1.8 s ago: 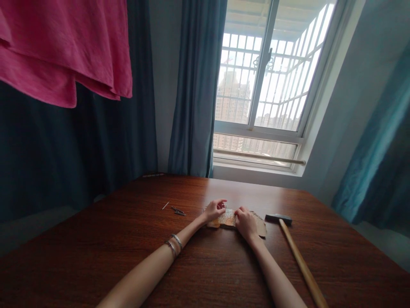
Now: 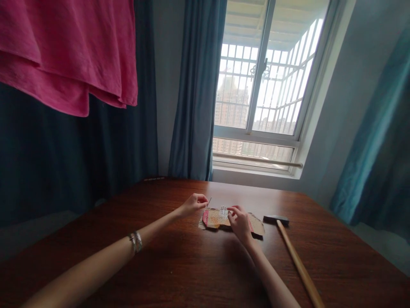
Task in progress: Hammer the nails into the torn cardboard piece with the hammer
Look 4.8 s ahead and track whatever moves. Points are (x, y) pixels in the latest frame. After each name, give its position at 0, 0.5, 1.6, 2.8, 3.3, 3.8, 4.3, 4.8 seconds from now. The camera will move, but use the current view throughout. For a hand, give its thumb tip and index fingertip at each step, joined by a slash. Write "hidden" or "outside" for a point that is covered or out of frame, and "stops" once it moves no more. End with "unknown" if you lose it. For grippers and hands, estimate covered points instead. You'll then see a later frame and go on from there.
wooden-handled hammer: (290, 247) (290, 247) (290, 247) (290, 247) (290, 247) (286, 241) (248, 223) (243, 224)
shiny silver nail: (209, 201) (222, 212) (227, 211) stops
left hand: (208, 204)/(208, 205) (223, 214)/(221, 215) (224, 206)/(224, 200) (229, 209)/(229, 209) stops
right hand: (230, 212)/(227, 210) (224, 212)/(222, 213) (228, 208)/(226, 209) (232, 212)/(229, 212) (297, 271)/(305, 271) (289, 256)/(289, 263) (261, 245)/(253, 244) (254, 244)/(250, 248)

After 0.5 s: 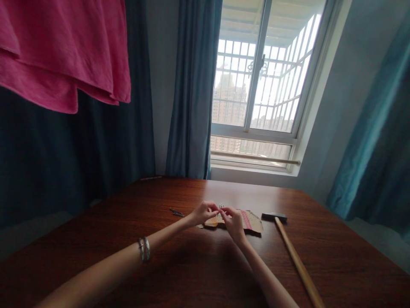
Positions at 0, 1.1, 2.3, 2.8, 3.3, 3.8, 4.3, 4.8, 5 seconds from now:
wooden-handled hammer: (288, 245) (288, 245) (288, 245) (288, 245) (284, 237) (247, 221) (242, 222) stops
left hand: (221, 212)/(219, 213) (222, 205)/(222, 198) (227, 207)/(227, 207) stops
right hand: (222, 211)/(220, 211) (226, 206)/(224, 208) (230, 210)/(227, 210) (295, 267)/(303, 267) (288, 253)/(287, 259) (259, 242)/(251, 242) (252, 242)/(248, 246) (251, 242)/(247, 247) (250, 242)/(248, 250)

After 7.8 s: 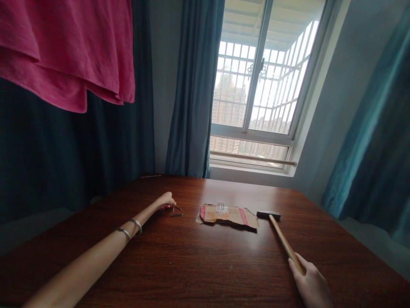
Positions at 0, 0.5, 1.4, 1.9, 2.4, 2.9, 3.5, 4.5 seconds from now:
wooden-handled hammer: (283, 239) (282, 240) (281, 238) (281, 238) (281, 237) (252, 215) (244, 218) (242, 218)
dark steel nail: (174, 208) (194, 194) (226, 204) (226, 206) stops
left hand: (176, 208)/(171, 206) (196, 193)/(195, 195) (226, 201)/(227, 201) (226, 204)/(226, 204) (226, 205)/(226, 204) stops
right hand: (293, 260)/(293, 256) (292, 265)/(293, 261) (291, 264)/(293, 260) (292, 265)/(294, 259) (289, 259)/(289, 260) (261, 228)/(259, 234) (251, 229)/(250, 235) (249, 229)/(249, 239)

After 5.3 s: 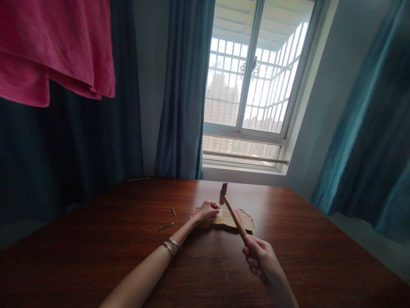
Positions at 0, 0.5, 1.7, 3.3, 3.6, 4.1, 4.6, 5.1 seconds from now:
wooden-handled hammer: (238, 223) (241, 224) (278, 242) stops
dark steel nail: (173, 211) (173, 211) (173, 211) (175, 210) (198, 196) (220, 199) (223, 204) (222, 206)
left hand: (218, 211)/(219, 211) (219, 210)/(219, 211) (221, 211)/(222, 210) (178, 210)/(174, 211) (198, 196)/(197, 197) (220, 198)/(219, 200) (219, 196)/(219, 196) (220, 203)/(222, 205)
right hand: (245, 235)/(246, 245) (250, 240)/(249, 246) (291, 268)/(292, 263) unknown

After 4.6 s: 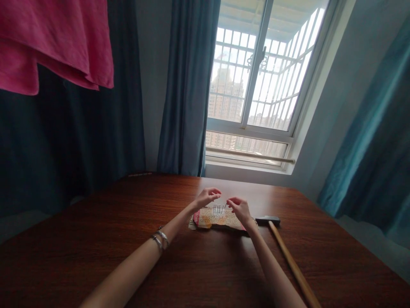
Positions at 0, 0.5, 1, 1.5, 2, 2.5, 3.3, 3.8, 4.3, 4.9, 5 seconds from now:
wooden-handled hammer: (284, 249) (284, 249) (284, 249) (284, 249) (284, 249) (284, 249) (277, 229) (245, 226) stops
left hand: (221, 196)/(222, 195) (223, 204)/(225, 205) (224, 210)/(225, 207) (224, 211)/(225, 211) stops
right hand: (228, 199)/(226, 201) (226, 205)/(224, 206) (225, 206)/(223, 208) (225, 207)/(223, 208) (225, 208)/(223, 209) (277, 237)/(277, 232) (284, 249)/(280, 252) (253, 235)/(253, 247) stops

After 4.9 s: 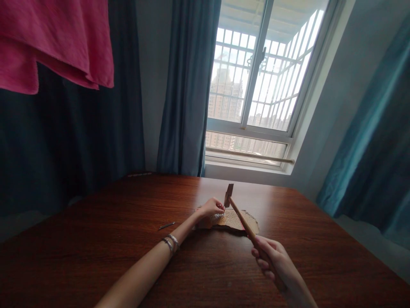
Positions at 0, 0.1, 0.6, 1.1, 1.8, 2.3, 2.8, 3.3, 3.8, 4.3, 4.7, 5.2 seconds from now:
wooden-handled hammer: (247, 227) (247, 226) (247, 226) (245, 224) (244, 225) (283, 237) (295, 250) stops
long dark steel nail: (167, 226) (167, 226) (167, 226) (167, 226) (167, 226) (167, 226) (167, 226) (166, 228) (181, 215) (211, 222) (216, 223) (229, 207)
left hand: (225, 213)/(225, 213) (225, 213)/(224, 213) (224, 212)/(224, 212) (224, 211)/(224, 212) (224, 211)/(223, 212) (211, 197)/(213, 195) (174, 214)/(174, 214) (167, 224)/(167, 225) (181, 215)/(180, 217) (210, 225)/(207, 226) (215, 225)/(211, 227) (219, 204)/(220, 200)
right hand: (255, 236)/(254, 245) (255, 235)/(254, 245) (255, 235)/(255, 244) (253, 233)/(252, 243) (252, 235)/(252, 245) (291, 259)/(285, 250) (311, 278)/(306, 267) (311, 280)/(308, 269) (295, 257)/(291, 247) (217, 228)/(212, 227) (219, 224)/(217, 226) (229, 208)/(227, 210)

